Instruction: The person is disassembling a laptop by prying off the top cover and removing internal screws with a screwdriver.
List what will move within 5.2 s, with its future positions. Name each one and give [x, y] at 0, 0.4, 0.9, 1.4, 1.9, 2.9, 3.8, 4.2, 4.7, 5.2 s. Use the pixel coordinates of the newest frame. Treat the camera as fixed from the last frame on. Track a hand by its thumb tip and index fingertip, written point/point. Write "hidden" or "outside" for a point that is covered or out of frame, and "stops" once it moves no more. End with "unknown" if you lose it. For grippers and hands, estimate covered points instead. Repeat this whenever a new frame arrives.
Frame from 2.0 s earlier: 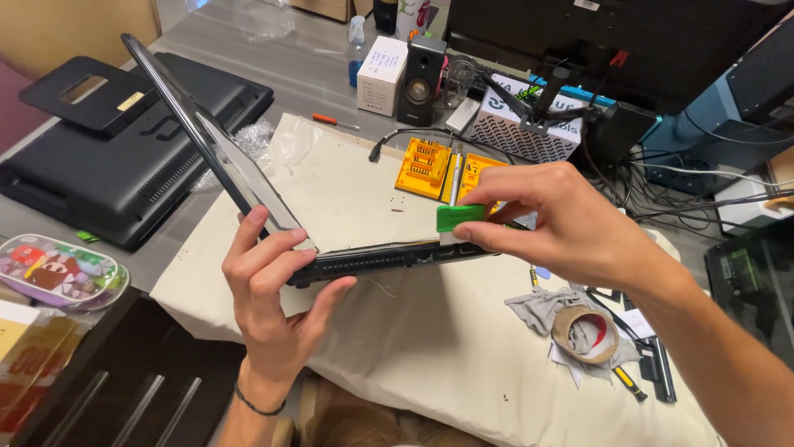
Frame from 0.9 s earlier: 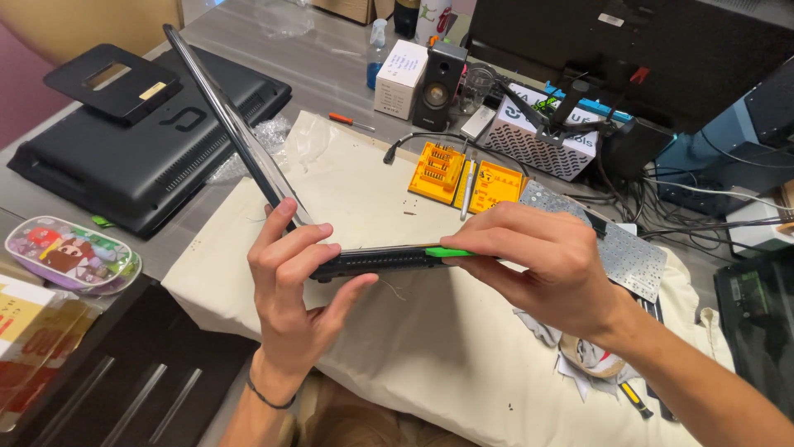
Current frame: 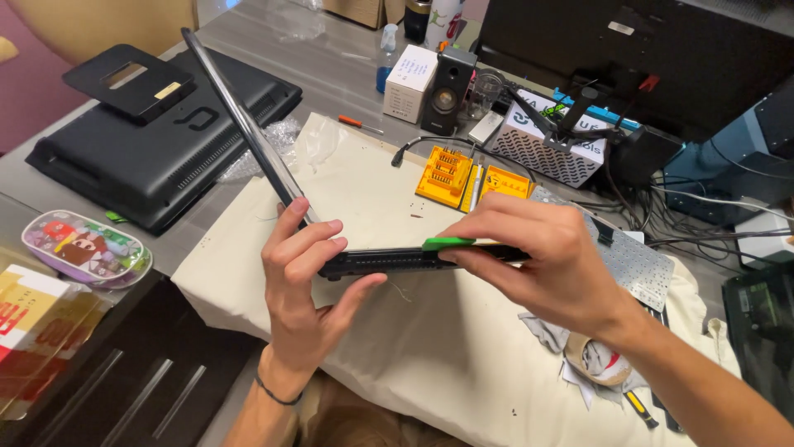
black laptop without keyboard: [330, 248] [326, 263] [322, 270] [322, 266] [309, 236] [297, 218] [309, 225] [311, 227] [309, 230] [321, 265]
green pry tool with metal blade: [448, 243] [395, 264] [364, 249] [364, 241] [360, 231] [362, 200] [355, 230] [344, 256] [355, 239] [584, 180]
left hand: [381, 273]/[337, 244] [381, 280]/[322, 246] [384, 287]/[318, 256] [383, 282]/[319, 245] [335, 272]/[309, 206] [338, 269]/[303, 199] [343, 263]/[303, 191] [341, 264]/[306, 192] [339, 272]/[306, 199] [355, 315]/[321, 243]
right hand: [447, 255]/[439, 240] [408, 267]/[393, 256] [359, 267]/[359, 260] [361, 258]/[365, 243] [350, 244]/[352, 229] [349, 223]/[342, 210] [355, 239]/[346, 223] [364, 255]/[347, 245] [364, 246]/[354, 233] [568, 184]/[594, 157]

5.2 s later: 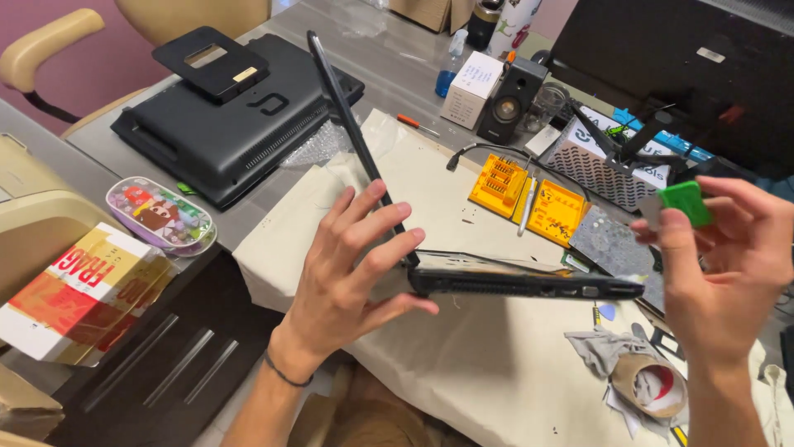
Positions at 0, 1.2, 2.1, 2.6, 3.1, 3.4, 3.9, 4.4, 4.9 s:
black laptop without keyboard: [412, 258] [396, 272] [430, 258] [427, 261] [438, 260] [435, 260] [430, 259] [432, 256] [431, 251]
green pry tool with metal blade: [680, 205] [572, 268] stops
left hand: [438, 311]/[418, 237] [348, 352]/[324, 318] [347, 245]/[336, 228] [342, 243]/[341, 222] [357, 264]/[354, 244] [440, 387]/[431, 335] [435, 394]/[428, 353] [438, 386]/[426, 357] [436, 378]/[423, 343]
right hand: [667, 207]/[703, 183] [509, 287]/[496, 280] [506, 361]/[516, 366] [485, 386]/[474, 397] [511, 384]/[522, 349] [521, 367]/[532, 330] [510, 383]/[531, 323] [517, 377]/[544, 314] [529, 359]/[550, 307]

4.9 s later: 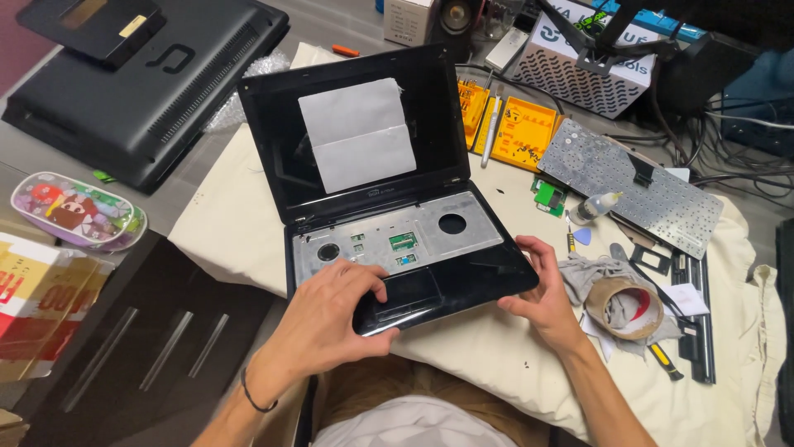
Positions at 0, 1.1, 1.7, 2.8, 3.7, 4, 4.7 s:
black laptop without keyboard: [377, 201] [381, 197] [385, 202] [391, 209] [392, 211] [389, 210] [402, 207]
left hand: [392, 337]/[374, 303] [392, 320]/[366, 290] [395, 338]/[383, 297] [392, 348]/[368, 326] [388, 350]/[366, 326] [389, 350]/[368, 324] [475, 316]/[455, 277]
right hand: [498, 299]/[519, 241] [499, 281]/[527, 230] [497, 305]/[518, 245] [519, 315]/[515, 260] [505, 255]/[498, 239] [508, 245]/[501, 240] [517, 315]/[518, 251]

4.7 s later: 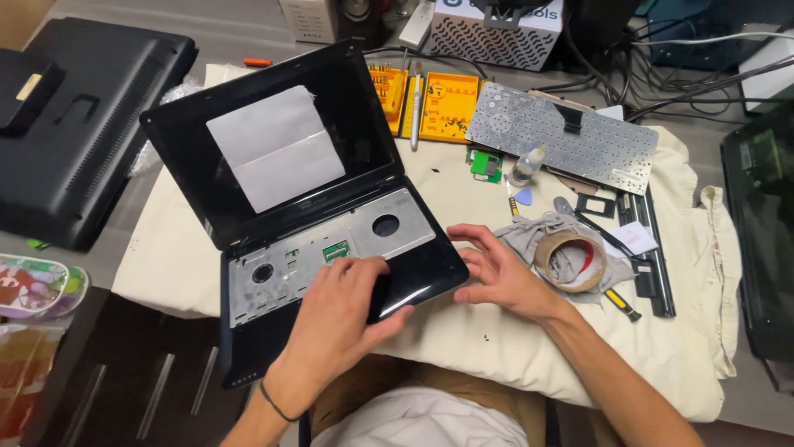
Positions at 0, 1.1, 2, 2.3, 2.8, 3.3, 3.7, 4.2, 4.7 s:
black laptop without keyboard: [316, 217] [322, 206] [306, 213] [301, 221] [292, 224] [288, 230] [280, 233] [278, 237] [274, 240]
left hand: [409, 311]/[382, 276] [382, 249]/[342, 240] [378, 256]/[337, 241] [342, 294]/[325, 264] [300, 303]/[279, 262] [292, 300]/[265, 264] [296, 303]/[269, 265] [299, 304]/[270, 263] [299, 311]/[271, 265]
right hand: [455, 298]/[449, 234] [440, 244]/[445, 206] [438, 240]/[448, 210] [441, 241]/[458, 210] [443, 240]/[456, 208] [440, 236]/[458, 206] [355, 292]/[353, 275] [306, 288]/[320, 283] [303, 296]/[322, 292]

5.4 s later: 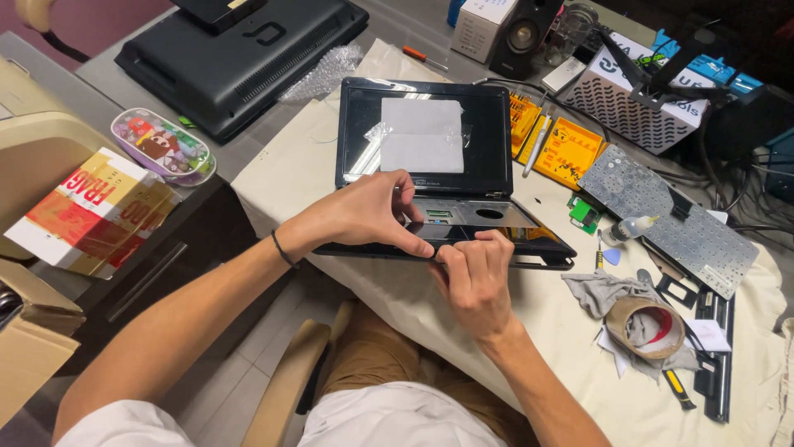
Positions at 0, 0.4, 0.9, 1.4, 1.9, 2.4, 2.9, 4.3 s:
left hand: [430, 256]/[409, 211] [422, 297]/[402, 265] [414, 331]/[392, 315] [414, 328]/[382, 320] [382, 329]/[356, 287] [380, 326]/[352, 301] [382, 324]/[352, 301] [385, 329]/[346, 306]
right hand: [427, 256]/[443, 256] [420, 303]/[437, 301] [452, 337]/[468, 279] [462, 335]/[479, 293] [477, 333]/[492, 294] [481, 338]/[490, 289] [481, 335]/[490, 291] [514, 337]/[526, 280]

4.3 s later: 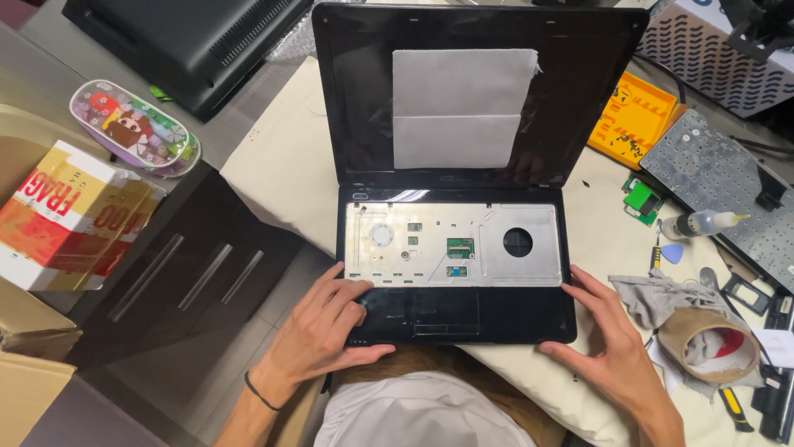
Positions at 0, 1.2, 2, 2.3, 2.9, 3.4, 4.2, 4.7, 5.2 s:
black laptop without keyboard: [452, 195] [449, 190] [453, 193] [458, 227] [475, 261] [487, 266] [517, 241] [517, 255] [508, 253]
left hand: [398, 349]/[353, 325] [393, 340]/[347, 309] [401, 348]/[362, 286] [454, 391]/[415, 347] outside/[498, 412] outside/[529, 391] outside/[639, 371] [355, 183]/[350, 182] [343, 184]/[350, 187]
right hand: [544, 349]/[563, 286] [554, 336]/[581, 277] [621, 306]/[614, 256] [693, 269]/[657, 230] [736, 221]/[678, 200] [766, 233]/[671, 190] [781, 126]/[731, 88] [686, 275]/[697, 181] [621, 243]/[639, 156]

